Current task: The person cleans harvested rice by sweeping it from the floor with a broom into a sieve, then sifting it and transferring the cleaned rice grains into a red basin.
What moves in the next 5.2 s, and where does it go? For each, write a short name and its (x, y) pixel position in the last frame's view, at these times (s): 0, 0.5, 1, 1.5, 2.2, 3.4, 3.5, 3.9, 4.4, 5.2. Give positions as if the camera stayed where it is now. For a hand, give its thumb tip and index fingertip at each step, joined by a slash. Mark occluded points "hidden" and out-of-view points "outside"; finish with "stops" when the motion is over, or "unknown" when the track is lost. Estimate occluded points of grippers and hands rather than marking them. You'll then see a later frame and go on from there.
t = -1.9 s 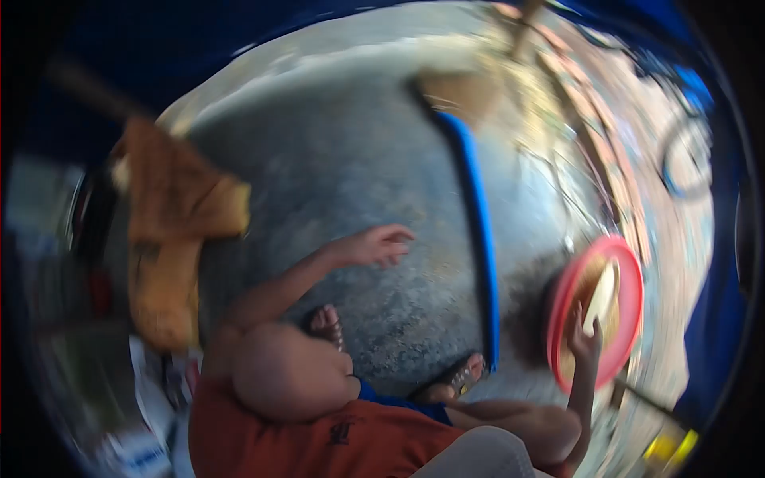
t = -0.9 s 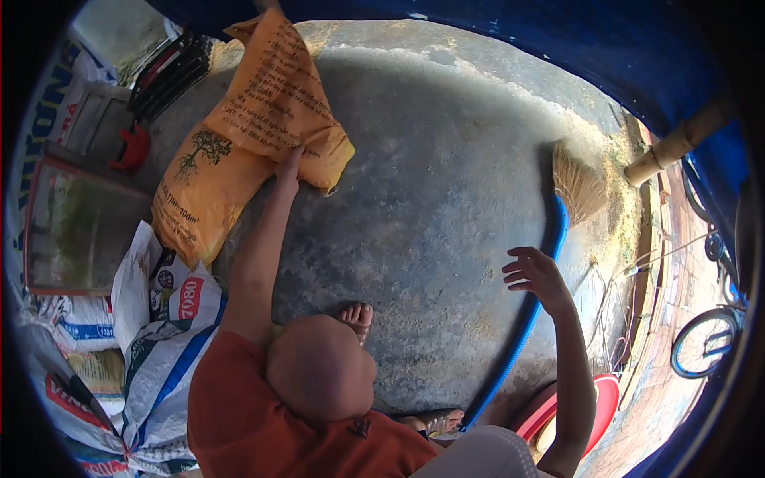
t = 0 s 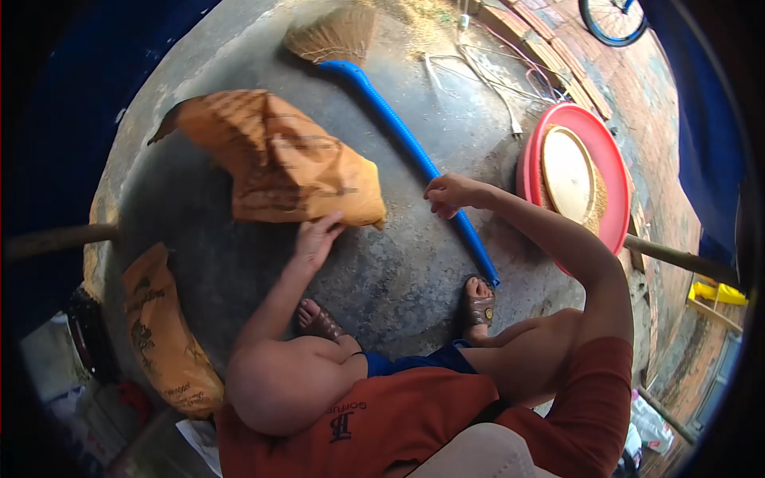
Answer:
orange NEW SOIL sack: (285, 161) (288, 172) (288, 173) (288, 170) (294, 178) (290, 174) stops
round beige sieve tray: (569, 174) (569, 174) (569, 174) (569, 174) (569, 174) (569, 174) (571, 173) (604, 172) (614, 193) (597, 295)
left hand: (333, 211)/(330, 199) (344, 215)/(344, 211) (237, 198)/(230, 195) (301, 202)/(294, 193) (231, 123)/(199, 142) (434, 142)/(434, 134) (448, 156)/(448, 148) (456, 159)/(457, 154) (483, 177)/(485, 171) (497, 182)/(498, 178)
right hand: (430, 196)/(427, 204) (372, 202)/(384, 181) (367, 193)/(383, 181) (428, 125)/(421, 118) (458, 115)/(446, 115) (543, 177)/(552, 170) (542, 182)/(551, 170) (630, 136)/(629, 144) (652, 159)/(645, 166) (632, 243)/(633, 244)

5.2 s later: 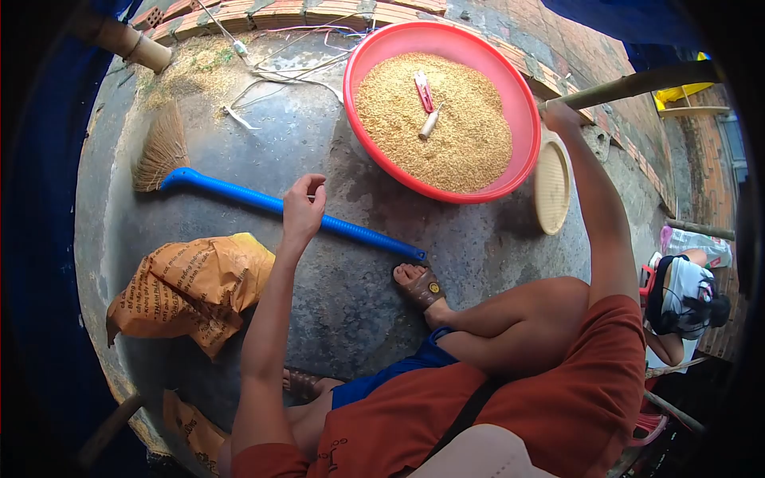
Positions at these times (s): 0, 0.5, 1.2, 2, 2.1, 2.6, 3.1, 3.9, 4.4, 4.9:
red thread snips: (423, 92) (423, 92) (422, 84) (564, 144) (558, 163) (515, 210) stops
wooden-handled awl: (428, 124) (426, 131) (430, 100) (551, 152) (550, 171) (480, 67) (261, 179) (279, 200) (226, 205) (236, 235)
straw broom with blue handle: (255, 198) (255, 198) (255, 198) (255, 198) (255, 198) (255, 198) (255, 198) (241, 188) (193, 202) (167, 218)
left hand: (321, 186)/(322, 180) (341, 177)/(343, 171) (394, 160)/(387, 162) (394, 160)/(389, 161) (394, 160)/(389, 161) (191, 383)/(162, 298) (240, 428)/(190, 365) (238, 433)/(184, 374) (207, 398)/(184, 368) (163, 205)/(172, 207)
right hand: (546, 113)/(549, 112) (420, 126)/(428, 134) (423, 108)/(435, 107) (554, 146)/(549, 152) (549, 164)/(545, 168) (465, 66)/(457, 66) (262, 190)/(260, 187) (284, 217)/(285, 195) (229, 232)/(238, 226) (237, 267)/(232, 239)

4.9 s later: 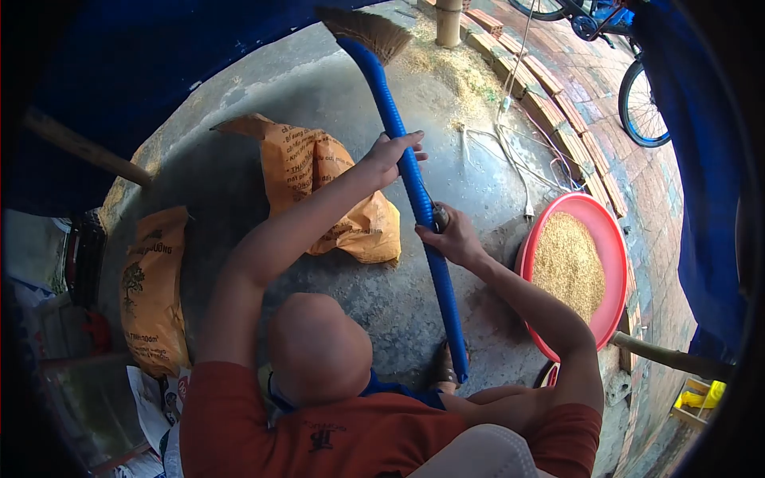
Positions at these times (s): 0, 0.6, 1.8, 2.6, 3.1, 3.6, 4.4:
orange NEW SOIL sack: (320, 179) (320, 179) (320, 179) (375, 133) (394, 165) (389, 163) (401, 194)
wooden-handled awl: (440, 215) (418, 208) (405, 187) (477, 185) (512, 198) (461, 164) (510, 217)
straw broom with blue handle: (400, 143) (230, 66) (191, 272) (214, 286) stops
left hand: (420, 137)/(409, 142) (210, 113)/(203, 93) (185, 213)/(163, 204) (398, 27)/(400, 18) (286, 194)/(286, 182) (319, 123)/(311, 131) (321, 154)/(328, 140)
right hand: (419, 231)/(427, 212) (415, 214)/(415, 205) (404, 197)/(405, 188) (469, 173)/(461, 186) (493, 193)/(491, 196) (447, 165)/(452, 174) (498, 227)/(492, 228)

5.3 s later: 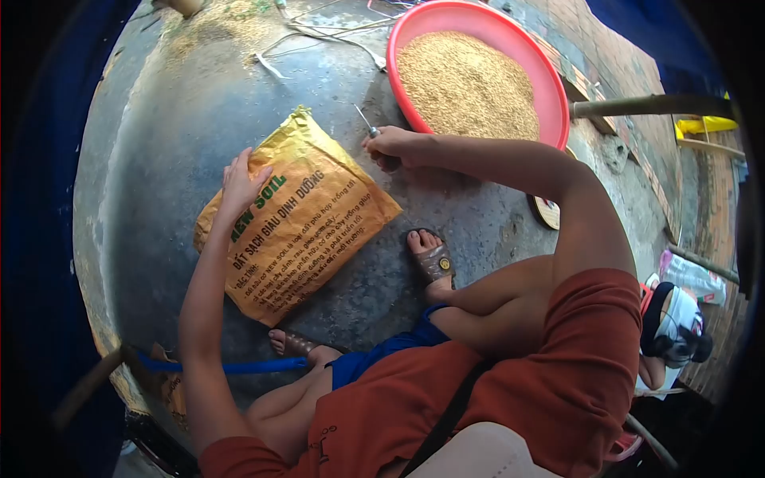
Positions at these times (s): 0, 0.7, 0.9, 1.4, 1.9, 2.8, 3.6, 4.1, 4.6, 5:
orange NEW SOIL sack: (299, 221) (300, 220) (301, 220) (300, 220) (300, 219) (291, 221) (278, 233) stops
red thread snips: (547, 202) (547, 202) (547, 202) (547, 202) (551, 201) (294, 47) (247, 170) (237, 173) (233, 169) (226, 165)
wooden-handled awl: (375, 135) (525, 212) (558, 187) (545, 182) (550, 186) (550, 186) hidden hidden hidden hidden
left hand: (267, 169)/(249, 150) (267, 164)/(256, 152) (272, 159)/(260, 148) (269, 159)/(257, 151) (269, 159)/(257, 152) (251, 151)/(252, 156) (233, 162)/(247, 158) (232, 162)/(247, 165) stops
right hand: (362, 148)/(364, 150) (515, 231)/(512, 229) (538, 194)/(540, 195) (541, 193)/(548, 182) (549, 200)/(559, 195) (319, 48)/(311, 49) (267, 167)/(269, 188) (259, 165)/(265, 186) (258, 163)/(264, 179) (250, 155)/(257, 173)

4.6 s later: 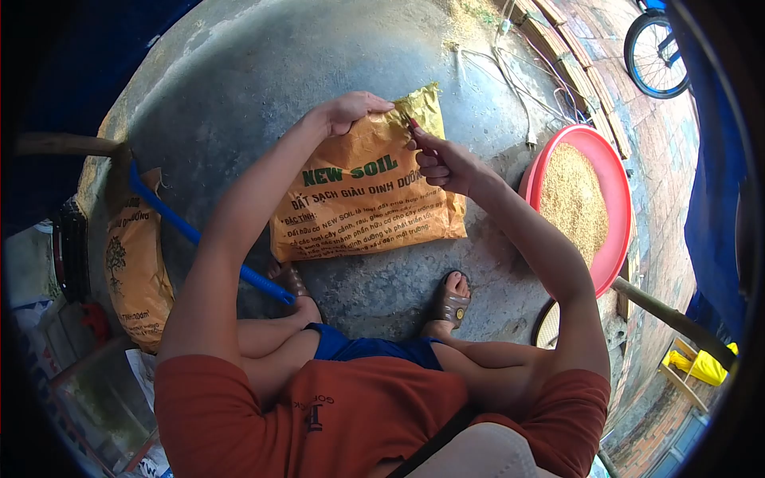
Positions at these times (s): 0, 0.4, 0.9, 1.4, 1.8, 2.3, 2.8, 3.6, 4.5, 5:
orange NEW SOIL sack: (367, 189) (366, 189) (373, 188) (374, 188) (375, 187) (378, 188) (374, 186) (357, 186) stops
red thread snips: (414, 125) (418, 120) (439, 133) (433, 134) (450, 87) (450, 130) (486, 66) (387, 141) (392, 130) (401, 79)
left hand: (391, 106)/(398, 118) (388, 108)/(395, 120) (399, 112)/(403, 113) (408, 102)/(411, 119) (406, 104)/(412, 118) (411, 104)/(415, 117) (407, 100)/(412, 113) (355, 125)/(372, 123) (360, 122)/(373, 120) (359, 116)/(362, 121)
right hand: (420, 133)/(412, 149) (424, 124)/(416, 142) (442, 130)/(439, 145) (436, 130)/(434, 144) (459, 96)/(449, 110) (452, 123)/(452, 142) (491, 70)/(480, 79) (392, 141)/(390, 158) (401, 135)/(392, 153) (409, 91)/(397, 109)

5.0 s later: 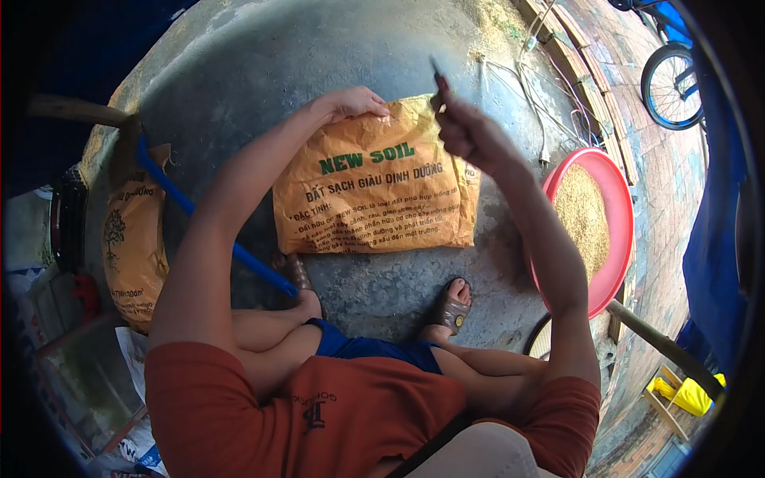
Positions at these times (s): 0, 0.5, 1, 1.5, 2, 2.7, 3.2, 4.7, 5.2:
orange NEW SOIL sack: (374, 179) (372, 181) (373, 181) (370, 181) (368, 183) (364, 182) (364, 183) (357, 186) (358, 186)
red thread snips: (440, 81) (404, 143) (395, 122) (393, 142) (379, 132) (368, 144) (367, 142) (346, 140) (349, 132)
left hand: (387, 113)/(389, 119) (389, 112)/(392, 121) (391, 109)/(395, 118) (374, 113)/(379, 123) (374, 110)/(374, 123) (344, 124)/(366, 123) (343, 122)/(361, 123) (330, 127)/(347, 131) (335, 123)/(352, 127)
right hand: (449, 93)/(435, 109) (409, 143)/(401, 160) (404, 127)/(402, 149) (399, 145)/(395, 167) (385, 137)/(379, 158) (375, 146)/(370, 167) (373, 147)/(372, 164) (355, 148)/(350, 166) (360, 138)/(356, 157)

